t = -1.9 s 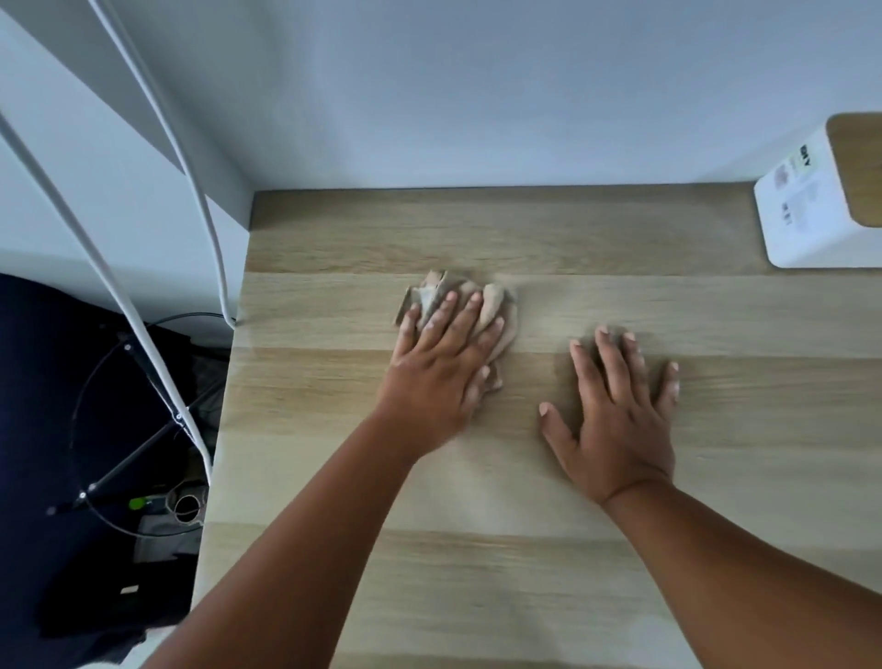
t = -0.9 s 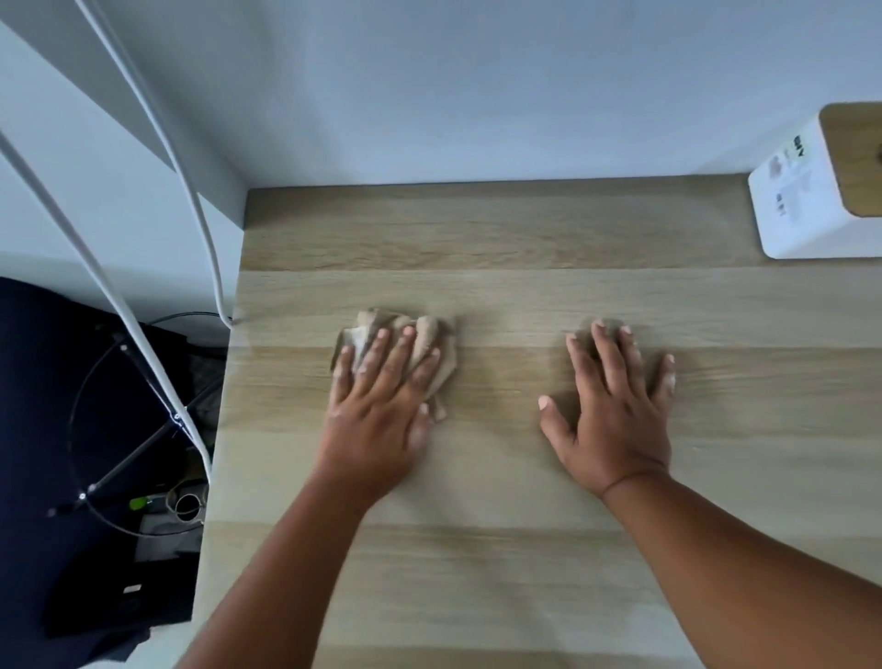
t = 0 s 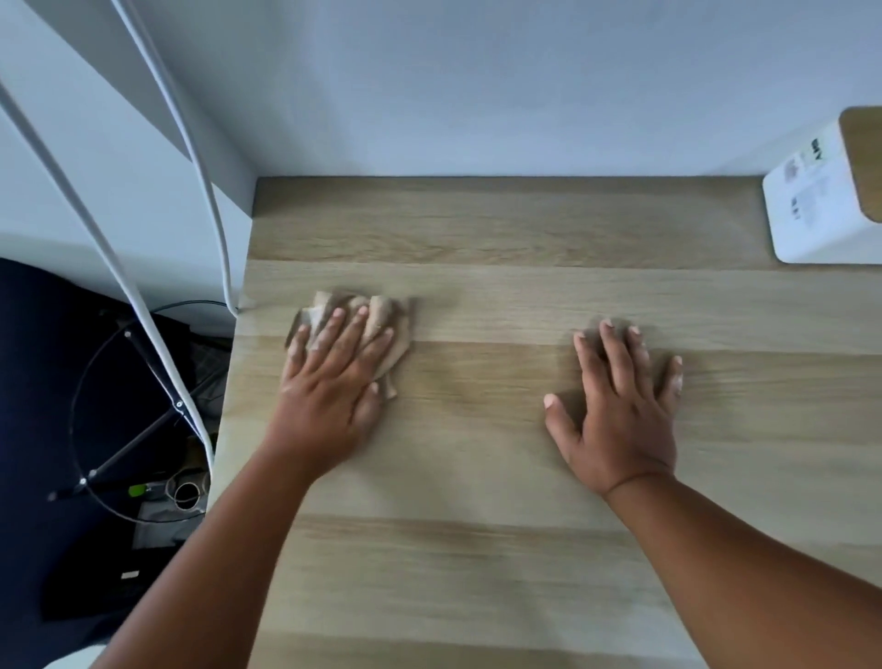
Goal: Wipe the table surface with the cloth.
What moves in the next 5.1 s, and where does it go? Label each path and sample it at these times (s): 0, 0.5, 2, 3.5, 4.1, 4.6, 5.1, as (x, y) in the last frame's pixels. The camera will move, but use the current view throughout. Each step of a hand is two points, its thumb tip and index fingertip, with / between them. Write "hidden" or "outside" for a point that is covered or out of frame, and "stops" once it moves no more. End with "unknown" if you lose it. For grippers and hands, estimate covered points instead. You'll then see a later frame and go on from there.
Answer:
beige cloth: (354, 335) (311, 227) (527, 482) (634, 363) (639, 562) (825, 488) outside
left hand: (373, 384)/(381, 332) (356, 254)/(335, 209) (531, 545)/(525, 490) (371, 470)/(346, 405) (405, 485)/(368, 423) (716, 602)/(683, 514) (794, 574)/(743, 488)
right hand: (555, 398)/(587, 338) (554, 394)/(588, 335) (585, 524)/(589, 478) (590, 369)/(602, 327) (618, 600)/(603, 538) (811, 514)/(810, 458) outside

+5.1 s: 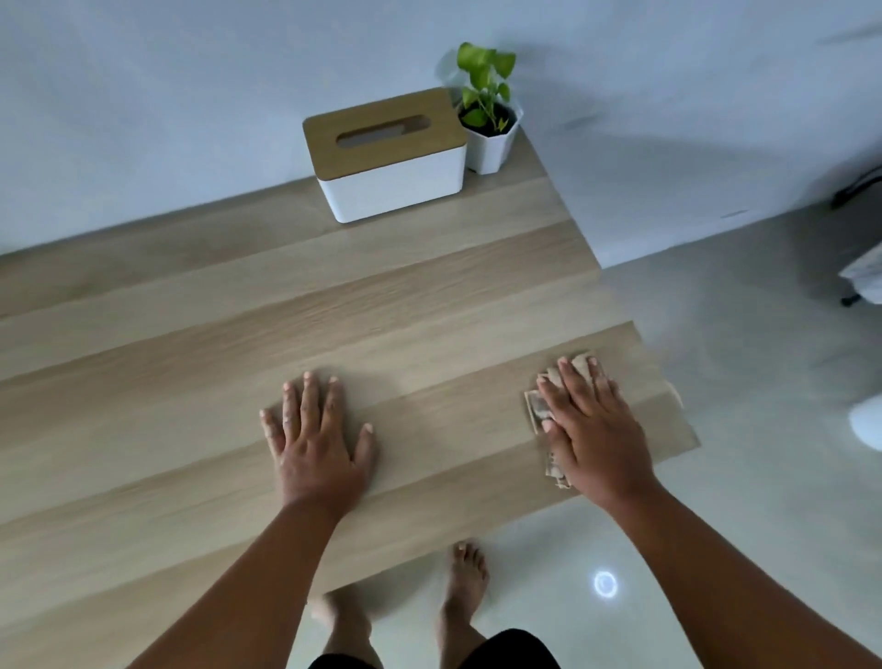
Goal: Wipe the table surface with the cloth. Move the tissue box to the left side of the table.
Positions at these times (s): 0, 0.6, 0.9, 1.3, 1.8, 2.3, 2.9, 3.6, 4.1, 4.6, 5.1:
beige cloth: (569, 411) (537, 430) (625, 410) (624, 404) (651, 406) (613, 392) stops
white tissue box with wooden lid: (389, 152) (389, 152) (389, 152) (389, 152) (389, 152) (389, 152) (389, 152) (388, 154) (387, 155) (384, 148) (334, 163)
left hand: (366, 430)/(333, 384) (365, 426)/(328, 382) (366, 425)/(329, 381) (367, 425)/(330, 382) (366, 428)/(331, 388) (320, 366)/(302, 352) (330, 216)/(306, 208) (353, 163)/(313, 152) (361, 164)/(314, 144) (354, 163)/(304, 141) (299, 184)/(246, 161)
right hand: (552, 423)/(544, 381) (519, 444)/(510, 400) (599, 416)/(593, 374) (599, 409)/(596, 368) (558, 392)/(577, 345) (456, 334)/(471, 304) (458, 220)/(483, 204) (441, 152)/(474, 130) (430, 153)/(461, 128) (429, 148)/(461, 120) (382, 162)/(418, 135)

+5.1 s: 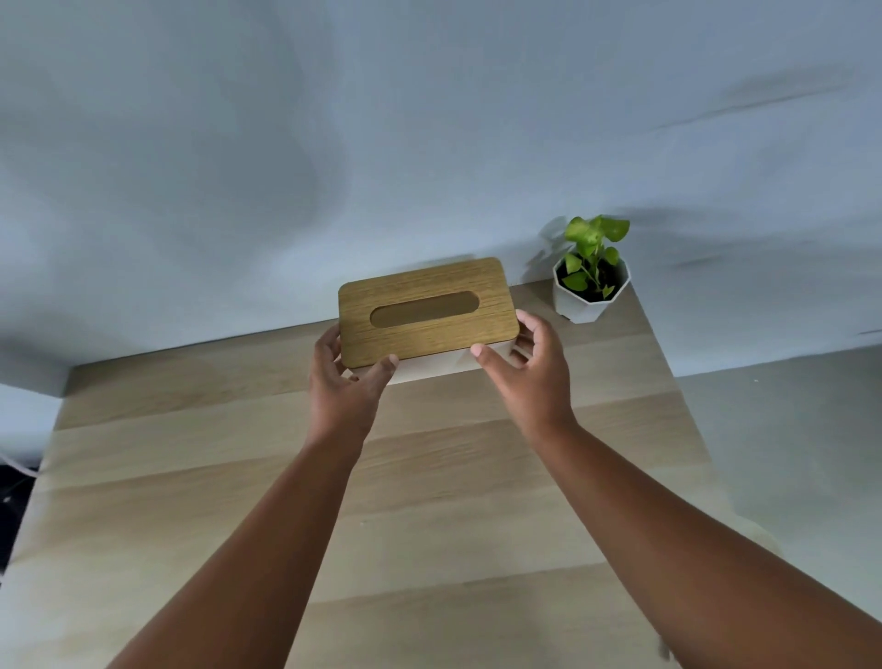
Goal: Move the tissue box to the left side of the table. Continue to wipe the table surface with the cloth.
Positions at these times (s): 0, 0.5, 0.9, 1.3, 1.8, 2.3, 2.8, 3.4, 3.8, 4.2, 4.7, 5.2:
beige cloth: (721, 636) (721, 636) (721, 636) (721, 636) (721, 636) (721, 636) (721, 636) (721, 636) (721, 636) (732, 662) (671, 588) (575, 440)
white tissue box with wooden lid: (427, 319) (338, 344) (274, 348) (265, 346) stops
left hand: (392, 357)/(346, 328) (291, 387)/(251, 355) (223, 392)/(189, 361) (214, 385)/(181, 353) (221, 373)/(188, 345) (221, 372)/(187, 348) (199, 385)/(158, 357) (296, 453)/(283, 420) (431, 518)/(415, 479) (447, 539)/(427, 494) (382, 500)/(347, 456) (375, 481)/(340, 438)
right hand: (476, 346)/(516, 311) (375, 373)/(418, 336) (301, 375)/(345, 340) (290, 372)/(332, 340) (292, 363)/(332, 333) (291, 363)/(333, 333) (273, 381)/(319, 339) (381, 468)/(407, 433) (591, 569)/(617, 537) (710, 659)/(718, 611) (650, 601)/(649, 544) (554, 445)/(562, 408)

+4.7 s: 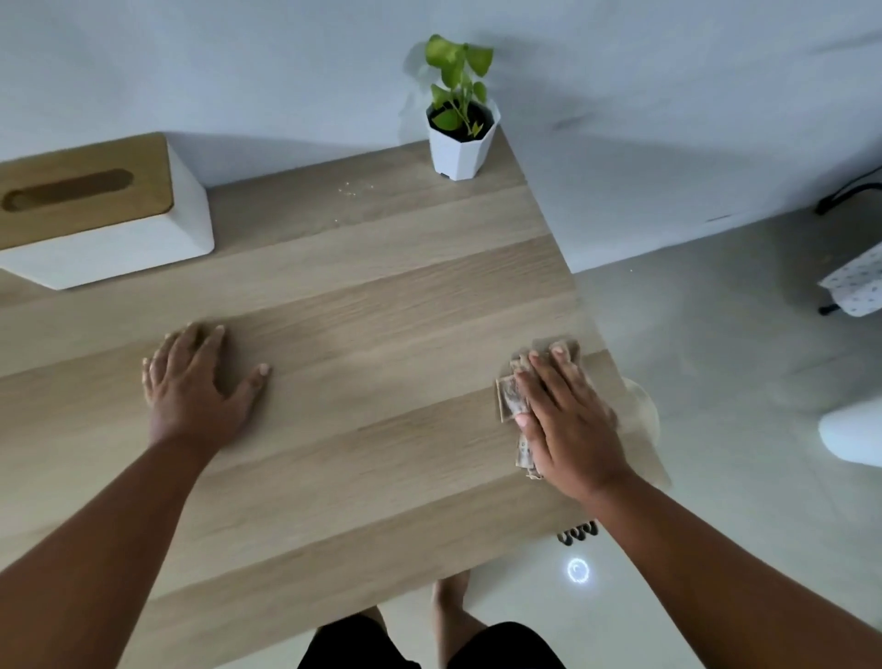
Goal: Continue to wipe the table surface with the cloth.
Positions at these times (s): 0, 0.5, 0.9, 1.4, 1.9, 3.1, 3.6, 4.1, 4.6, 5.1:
beige cloth: (547, 403) (481, 305) (433, 235) (387, 260) (368, 221) (440, 245) (412, 224) (389, 205) (396, 267) (318, 240)
left hand: (260, 366)/(219, 336) (253, 353)/(208, 318) stops
right hand: (527, 410)/(525, 364) (438, 295)/(444, 262) (378, 220)/(390, 183) (329, 260)/(328, 217) (305, 220)/(319, 183) (380, 241)/(388, 209) (361, 232)/(361, 193) (325, 207)/(343, 173) (342, 272)/(348, 235) (259, 245)/(265, 207)

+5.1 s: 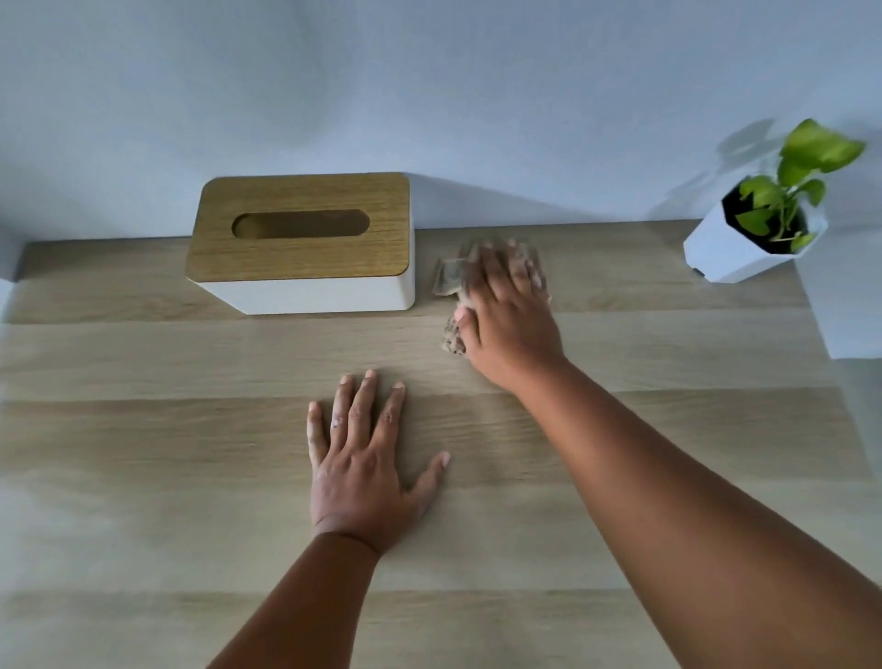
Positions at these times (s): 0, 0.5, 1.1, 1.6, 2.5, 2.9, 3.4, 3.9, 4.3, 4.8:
beige cloth: (489, 290) (505, 281) (517, 354) (621, 323) (672, 318) (655, 308) (590, 292) (574, 331) (487, 299) (569, 300)
right hand: (466, 314)/(476, 266) (484, 299)/(495, 254) (510, 384)/(500, 329) (595, 340)/(621, 288) (657, 335)/(672, 288) (639, 326)/(654, 277) (565, 305)/(580, 258) (541, 356)/(557, 300) (455, 327)/(469, 278) (533, 320)/(555, 270)

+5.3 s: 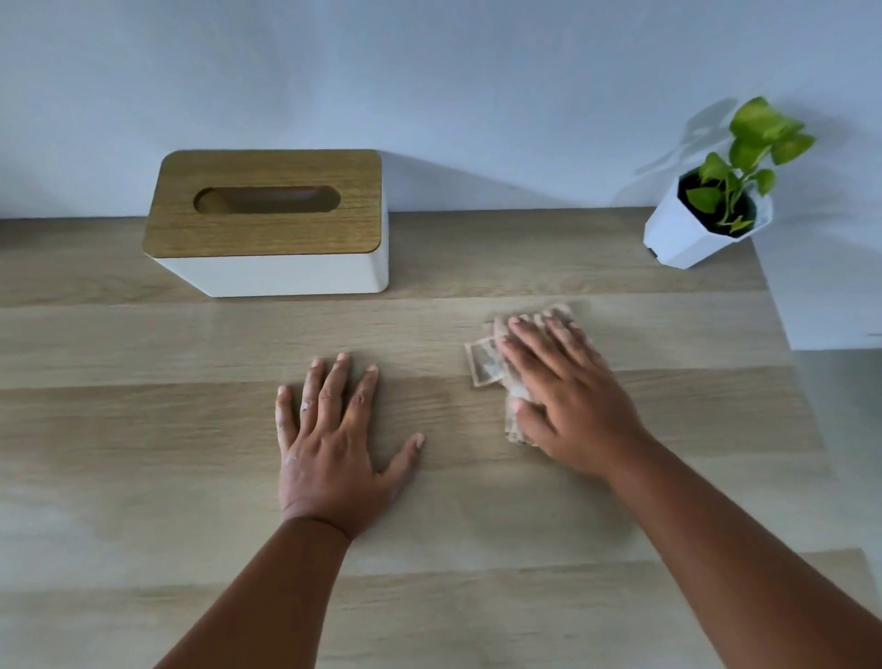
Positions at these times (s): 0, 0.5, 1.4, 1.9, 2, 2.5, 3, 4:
beige cloth: (528, 366) (494, 312) (494, 355) (643, 396) (638, 372) (546, 419) (639, 340) (651, 486)
right hand: (519, 400)/(512, 338) (469, 341)/(475, 287) (465, 386)/(473, 329) (617, 422)/(632, 364) (601, 390)/(630, 338) (523, 456)/(526, 392) (598, 350)/(631, 309) (630, 516)/(634, 448)

